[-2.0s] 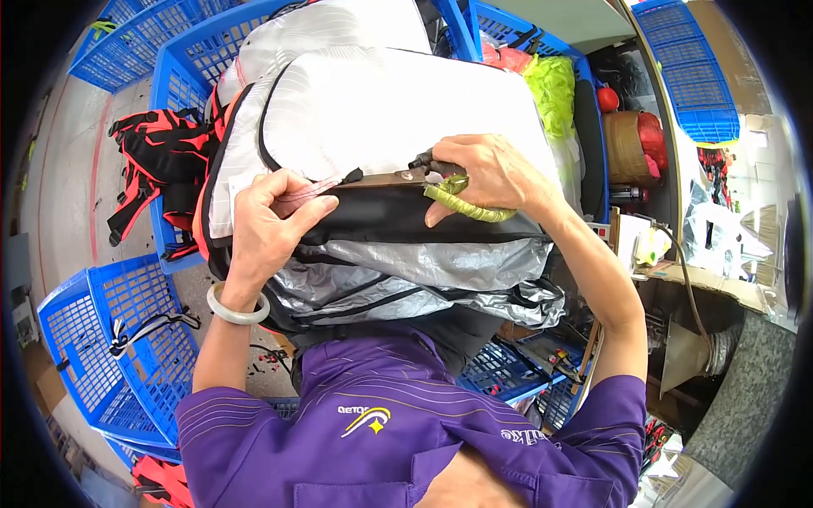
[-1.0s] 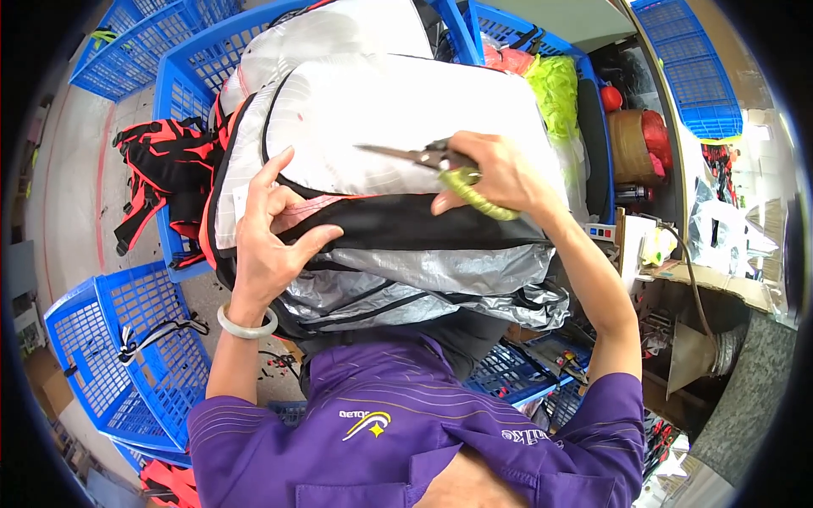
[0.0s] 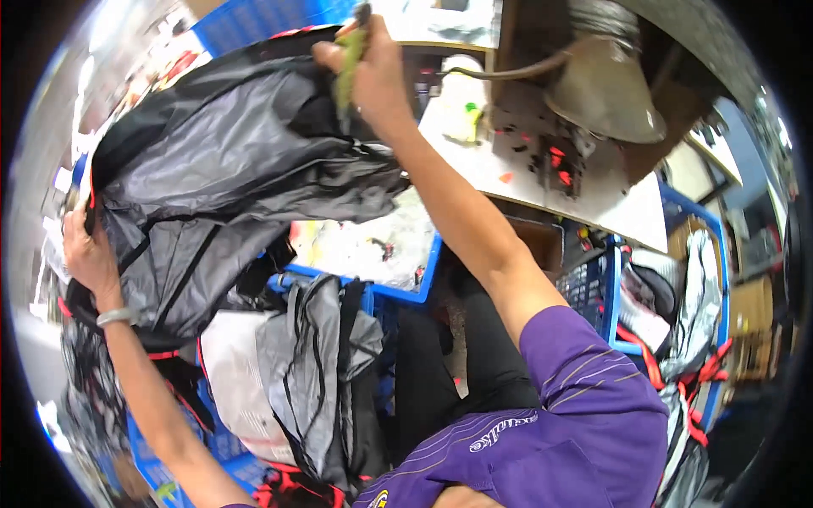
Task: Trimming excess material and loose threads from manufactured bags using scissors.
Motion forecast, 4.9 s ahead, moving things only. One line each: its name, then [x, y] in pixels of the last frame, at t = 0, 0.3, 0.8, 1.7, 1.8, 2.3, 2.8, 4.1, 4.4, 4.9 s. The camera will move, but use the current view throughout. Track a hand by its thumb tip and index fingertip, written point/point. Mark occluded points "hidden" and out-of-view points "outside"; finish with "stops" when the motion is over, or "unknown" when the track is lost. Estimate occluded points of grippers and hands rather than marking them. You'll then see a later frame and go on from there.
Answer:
scissors with green-wrapped handle: [352, 51] [424, 217] [649, 251] [304, 297] [322, 289] [354, 287] [466, 279] [433, 203] [433, 207] [395, 214]
white and silver bag with red trim: [229, 165] [353, 172] stops
white and silver bag with red trim: [286, 381] [286, 381] [296, 388] [281, 433] [283, 424] [493, 410] outside [262, 390] [205, 387] [165, 386]
left hand: [89, 219]/[82, 201] [278, 244]/[267, 216] [346, 322]/[309, 308] [501, 418]/[498, 411] [486, 423]/[490, 414] [226, 352]/[225, 340] [268, 360]/[257, 361] [314, 269]/[319, 275] [313, 270]/[320, 270] [310, 283]/[319, 257]
right hand: [317, 55]/[349, 42] [422, 229]/[440, 199] [632, 249]/[646, 253] [299, 303]/[315, 279] [311, 300]/[327, 287] [350, 387]/[341, 364] [449, 316]/[502, 262] [449, 232]/[437, 173] [448, 238]/[447, 183] [413, 245]/[397, 181]

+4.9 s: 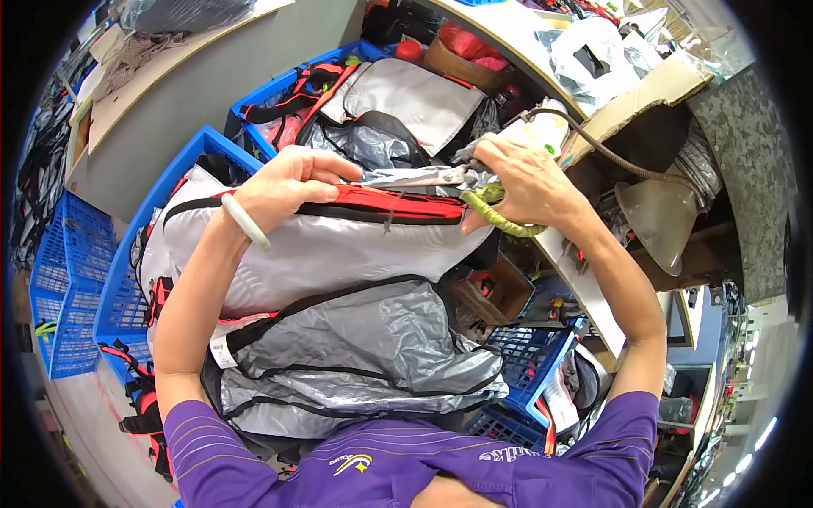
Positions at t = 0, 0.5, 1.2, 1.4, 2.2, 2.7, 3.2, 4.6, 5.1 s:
scissors with green-wrapped handle: [465, 188] [441, 188] [453, 158] [289, 227] [249, 216] [326, 238] [316, 245] [513, 293] [438, 276]
white and silver bag with red trim: [349, 292] [346, 296] [326, 296] [316, 321] [310, 330] [316, 330] [317, 333] [348, 292] [348, 292]
left hand: [342, 199]/[362, 178] [337, 205]/[358, 173] [243, 205]/[240, 205] [239, 246]/[237, 251] [229, 301]/[241, 286] [218, 294]/[226, 276] [219, 301]/[228, 281] [188, 123]/[195, 110] [313, 252]/[308, 246]
right hand: [465, 226]/[485, 162] [444, 237]/[467, 183] [411, 181]/[429, 146] [288, 258]/[283, 215] [243, 274]/[257, 214] [334, 294]/[354, 216] [329, 298]/[346, 220] [498, 279]/[521, 271] [413, 282]/[440, 278]

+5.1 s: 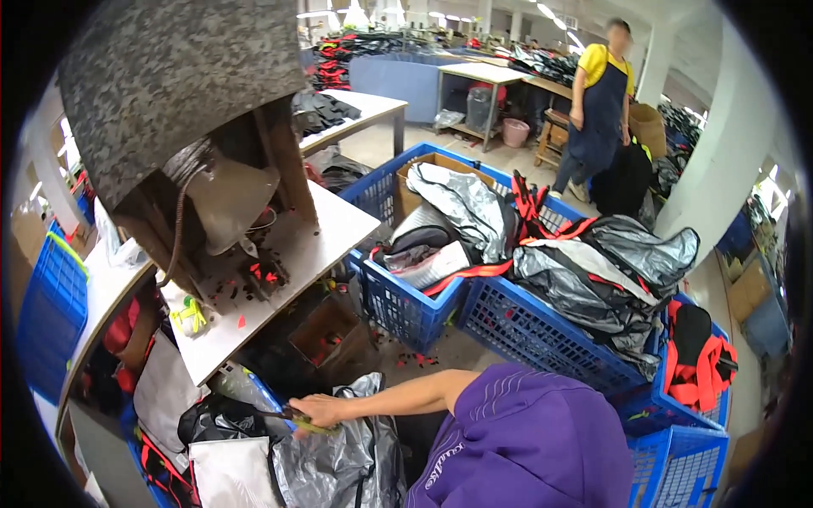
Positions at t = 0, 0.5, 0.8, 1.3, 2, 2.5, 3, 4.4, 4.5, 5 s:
scissors with green-wrapped handle: [295, 417] [310, 432] [272, 372] [284, 387] [275, 383] [271, 389] [285, 457] outside outside [305, 501]
white and silver bag with red trim: [292, 467] outside outside [327, 507] [310, 503] outside outside outside outside outside
right hand: [299, 440]/[299, 413] [331, 460]/[312, 440] [288, 443]/[263, 403] [294, 430]/[286, 409] [302, 387]/[258, 366] [300, 396]/[260, 378] [313, 453]/[274, 435] outside outside [329, 503]/[295, 480]

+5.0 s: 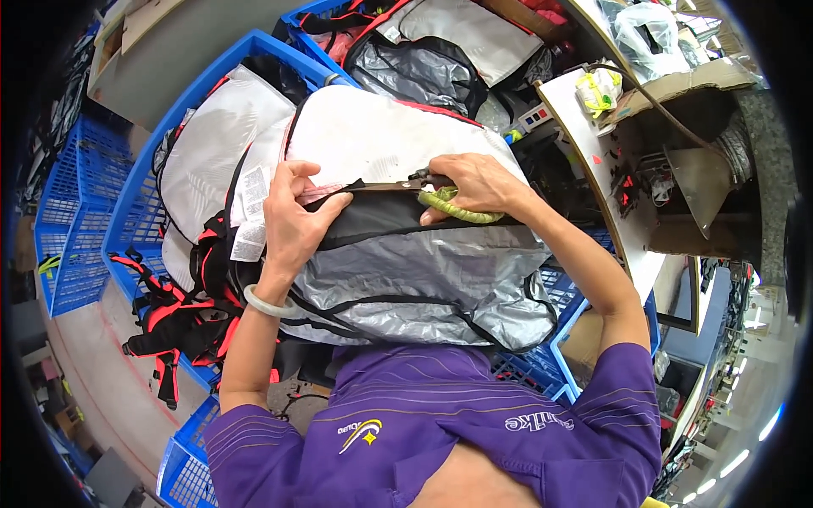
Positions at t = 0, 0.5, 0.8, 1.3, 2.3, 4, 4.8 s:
scissors with green-wrapped handle: [422, 189] [422, 181] [395, 188] [560, 187] hidden [581, 314] [461, 244]
white and silver bag with red trim: [394, 222] [400, 217] [386, 218] [426, 216] hidden [508, 78] [508, 78]
white and silver bag with red trim: [216, 152] [216, 152] [216, 152] [216, 152] [216, 152] [216, 152] [305, 225]
left hand: [346, 198]/[316, 172] [328, 208]/[304, 160] [332, 206]/[298, 155] [323, 281]/[334, 187] unknown
right hand: [424, 222]/[448, 183] [422, 219]/[442, 180] [401, 226]/[422, 184] [538, 189]/[564, 192] unknown

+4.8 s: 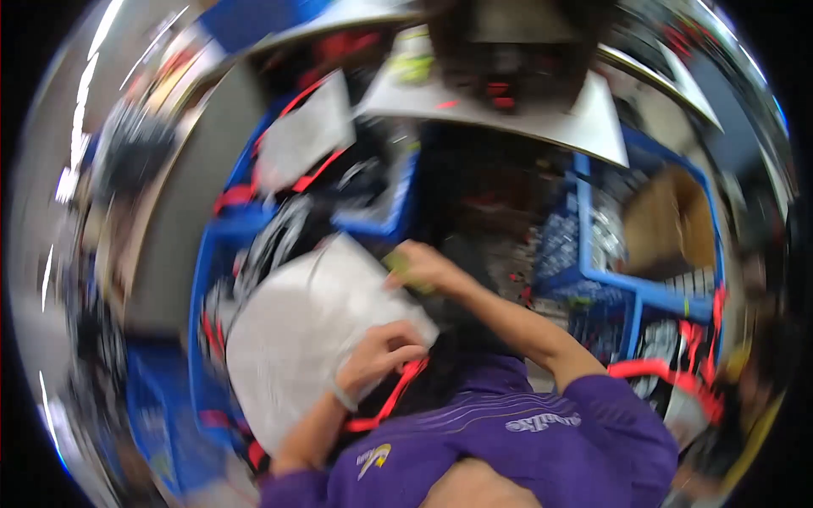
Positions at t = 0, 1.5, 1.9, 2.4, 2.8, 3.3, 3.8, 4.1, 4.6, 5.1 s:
scissors with green-wrapped handle: [398, 267] [388, 188] [489, 245] [524, 204] [529, 182] [542, 175] [511, 186] [512, 193] [475, 184] [456, 191]
white and silver bag with red trim: [324, 337] [322, 233] [371, 278] [383, 274] [370, 297] [375, 308] [378, 306] [383, 304] [384, 304] [391, 303]
left hand: [418, 355]/[412, 350] [209, 233]/[215, 221] [307, 250]/[309, 252] [360, 215]/[375, 204] [378, 210]/[379, 205] [386, 209]/[380, 214] [387, 206]/[381, 214] [386, 206]/[383, 211] stops
right hand: [383, 290]/[395, 268] [378, 199]/[403, 170] [463, 245]/[488, 228] [497, 207]/[513, 197] [492, 198]/[516, 197] [511, 194]/[533, 171] [518, 213]/[520, 164] [519, 222]/[540, 183] [481, 220]/[490, 167] [464, 224]/[482, 176]

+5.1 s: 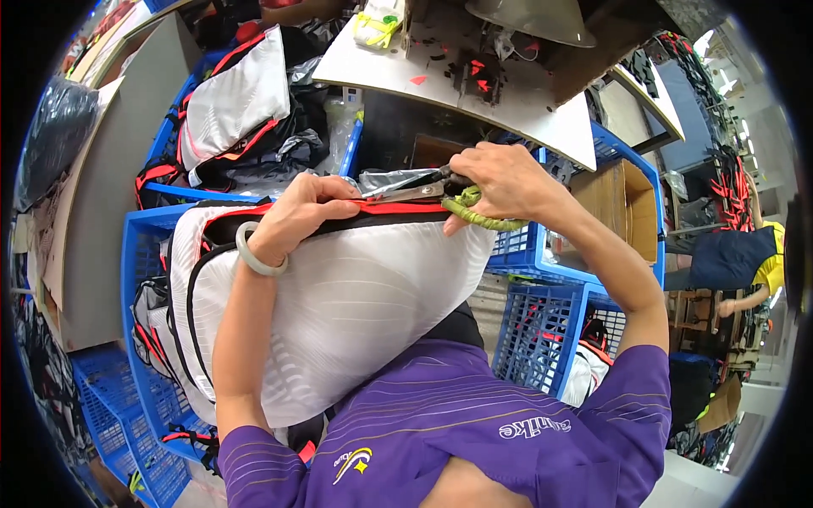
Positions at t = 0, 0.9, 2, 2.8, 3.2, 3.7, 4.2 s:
scissors with green-wrapped handle: [445, 194] [429, 204] [436, 211] [409, 218] [347, 226] [456, 220] [437, 223]
white and silver bag with red trim: [343, 292] [326, 290] [348, 322] [353, 324] [351, 315] stops
left hand: [357, 210]/[358, 208] [245, 214]/[239, 208] [316, 229]/[316, 199] [322, 258]/[316, 251] [342, 241]/[345, 235] stops
right hand: [451, 236]/[474, 180] [450, 218]/[452, 194] [429, 250]/[446, 192] [395, 267]/[405, 216] [354, 231]/[360, 197] [450, 261]/[467, 198] [445, 270]/[463, 209]

